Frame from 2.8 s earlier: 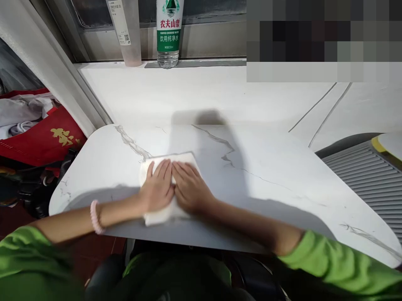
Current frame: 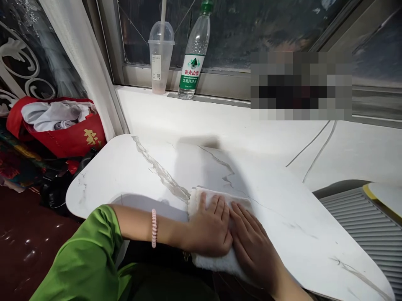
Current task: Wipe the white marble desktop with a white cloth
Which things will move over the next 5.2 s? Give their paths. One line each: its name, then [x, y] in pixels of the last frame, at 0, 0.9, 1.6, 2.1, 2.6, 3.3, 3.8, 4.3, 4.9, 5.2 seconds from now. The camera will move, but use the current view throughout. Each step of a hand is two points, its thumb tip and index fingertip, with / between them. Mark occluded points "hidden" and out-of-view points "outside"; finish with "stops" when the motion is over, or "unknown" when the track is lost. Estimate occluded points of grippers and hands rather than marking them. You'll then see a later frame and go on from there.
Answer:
folded white cloth: [223, 232] [226, 167] [304, 237] [277, 170] [275, 192] [267, 201] [255, 163] [245, 200] [228, 179] [222, 157]
left hand: [232, 232]/[228, 205] [229, 164]/[228, 153] [319, 235]/[310, 208] [286, 169]/[282, 159] [287, 189]/[284, 176] [274, 198]/[274, 184] [261, 160]/[259, 152] [252, 198]/[253, 183] [230, 175]/[231, 164] [223, 154]/[224, 146]
right hand: [233, 232]/[230, 206] [233, 165]/[228, 156] [324, 234]/[306, 210] [289, 170]/[282, 160] [289, 190]/[284, 177] [277, 199]/[273, 185] [263, 161]/[257, 153] [255, 199]/[251, 181] [234, 176]/[230, 165] [228, 155]/[223, 148]

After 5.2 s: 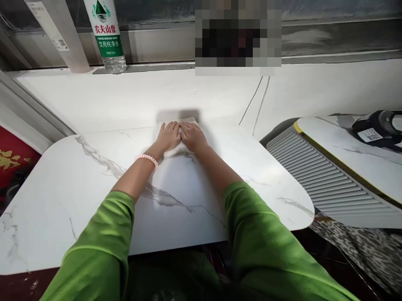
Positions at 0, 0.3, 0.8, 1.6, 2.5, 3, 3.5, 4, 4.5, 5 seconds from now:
folded white cloth: [179, 136] [179, 143] [179, 222] [165, 137] [158, 229] [151, 158] [148, 143] [151, 210] [141, 162] [139, 142]
left hand: [179, 133]/[179, 124] [180, 140]/[179, 130] [184, 218]/[184, 192] [163, 135]/[165, 126] [161, 221]/[163, 195] [150, 155]/[152, 143] [147, 141]/[148, 132] [152, 204]/[154, 182] [138, 156]/[142, 145] [137, 138]/[139, 130]
right hand: [183, 133]/[179, 126] [184, 141]/[180, 131] [185, 220]/[180, 193] [168, 134]/[164, 128] [163, 224]/[156, 196] [154, 154]/[151, 144] [153, 141]/[149, 134] [153, 206]/[149, 184] [144, 158]/[142, 146] [141, 140]/[138, 132]

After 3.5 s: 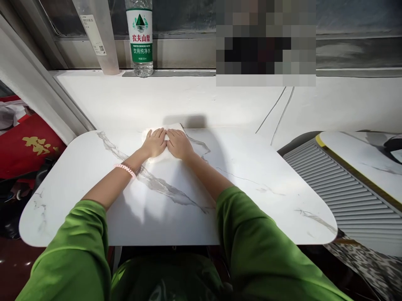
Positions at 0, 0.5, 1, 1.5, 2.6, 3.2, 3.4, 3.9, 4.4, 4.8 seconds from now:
folded white cloth: [165, 142] [167, 205] [157, 159] [155, 141] [140, 151] [134, 171] [124, 207] [121, 153] [118, 152] [76, 198]
left hand: [164, 141]/[165, 132] [168, 199]/[170, 179] [155, 154]/[158, 144] [154, 137]/[156, 129] [139, 148]/[141, 138] [133, 166]/[135, 154] [124, 198]/[128, 179] [120, 149]/[125, 139] [116, 148]/[118, 138] [74, 193]/[80, 175]
right hand: [170, 140]/[165, 133] [169, 201]/[166, 181] [161, 156]/[158, 145] [158, 139]/[155, 131] [142, 150]/[139, 141] [136, 171]/[133, 157] [126, 205]/[122, 185] [121, 151]/[121, 143] [118, 150]/[118, 140] [75, 198]/[74, 180]

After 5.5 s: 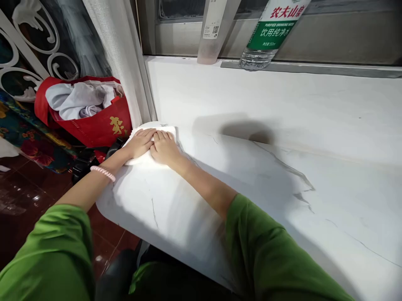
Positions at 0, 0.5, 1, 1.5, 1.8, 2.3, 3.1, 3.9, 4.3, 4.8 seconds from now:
folded white cloth: [151, 145] [159, 142] [159, 214] [176, 163] [187, 142] [191, 173] [210, 164] [234, 195] [265, 255] [262, 156]
left hand: [152, 142]/[156, 132] [160, 138]/[163, 128] [161, 203]/[168, 179] [177, 157]/[183, 146] [189, 135]/[193, 127] [193, 168]/[198, 153] [213, 160]/[215, 147] [239, 190]/[240, 171] [271, 250]/[277, 218] [263, 153]/[265, 141]
right hand: [153, 145]/[154, 135] [162, 140]/[161, 130] [160, 211]/[160, 185] [180, 163]/[179, 151] [192, 139]/[187, 132] [197, 174]/[195, 157] [217, 166]/[213, 152] [245, 199]/[237, 177] [274, 264]/[268, 223] [270, 158]/[260, 146]

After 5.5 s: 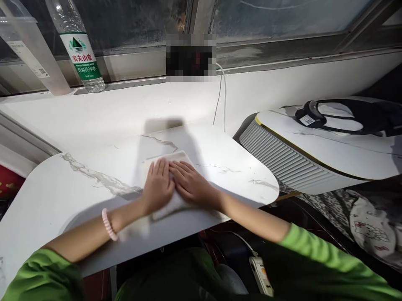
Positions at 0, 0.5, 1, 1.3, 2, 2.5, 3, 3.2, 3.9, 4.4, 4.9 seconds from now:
folded white cloth: [170, 184] [192, 181] [171, 142] [174, 146] [246, 183] [219, 153] [202, 133] [202, 137] [205, 194] [178, 138] [178, 154]
left hand: [171, 178]/[169, 162] [194, 175]/[193, 160] [170, 138]/[168, 130] [174, 142]/[170, 134] [252, 179]/[240, 161] [221, 149]/[215, 138] [203, 128]/[199, 121] [203, 131]/[199, 124] [208, 188]/[205, 169] [179, 134]/[179, 127] [177, 150]/[176, 140]
right hand: [174, 182]/[164, 169] [197, 176]/[192, 156] [173, 138]/[168, 130] [176, 143]/[171, 135] [252, 178]/[239, 162] [224, 148]/[214, 138] [206, 130]/[199, 123] [206, 133]/[199, 125] [212, 188]/[203, 165] [182, 135]/[180, 127] [181, 151]/[176, 141]

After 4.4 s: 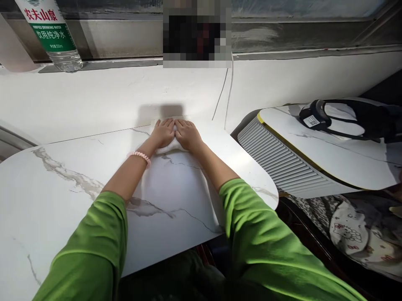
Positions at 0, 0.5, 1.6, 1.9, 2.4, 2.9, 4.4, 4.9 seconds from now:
folded white cloth: [173, 135] [171, 153] [146, 145] [149, 177] [136, 211] [118, 148] [50, 170] [65, 186]
left hand: [174, 130]/[175, 121] [171, 150]/[171, 137] [143, 146]/[144, 134] [147, 177]/[146, 160] [133, 207]/[133, 185] [114, 146]/[117, 135] [46, 168]/[52, 155] [61, 184]/[63, 169]
right hand: [177, 131]/[175, 122] [175, 150]/[171, 138] [147, 143]/[144, 134] [150, 177]/[146, 161] [136, 208]/[132, 186] [118, 146]/[116, 137] [47, 169]/[48, 156] [65, 184]/[61, 169]

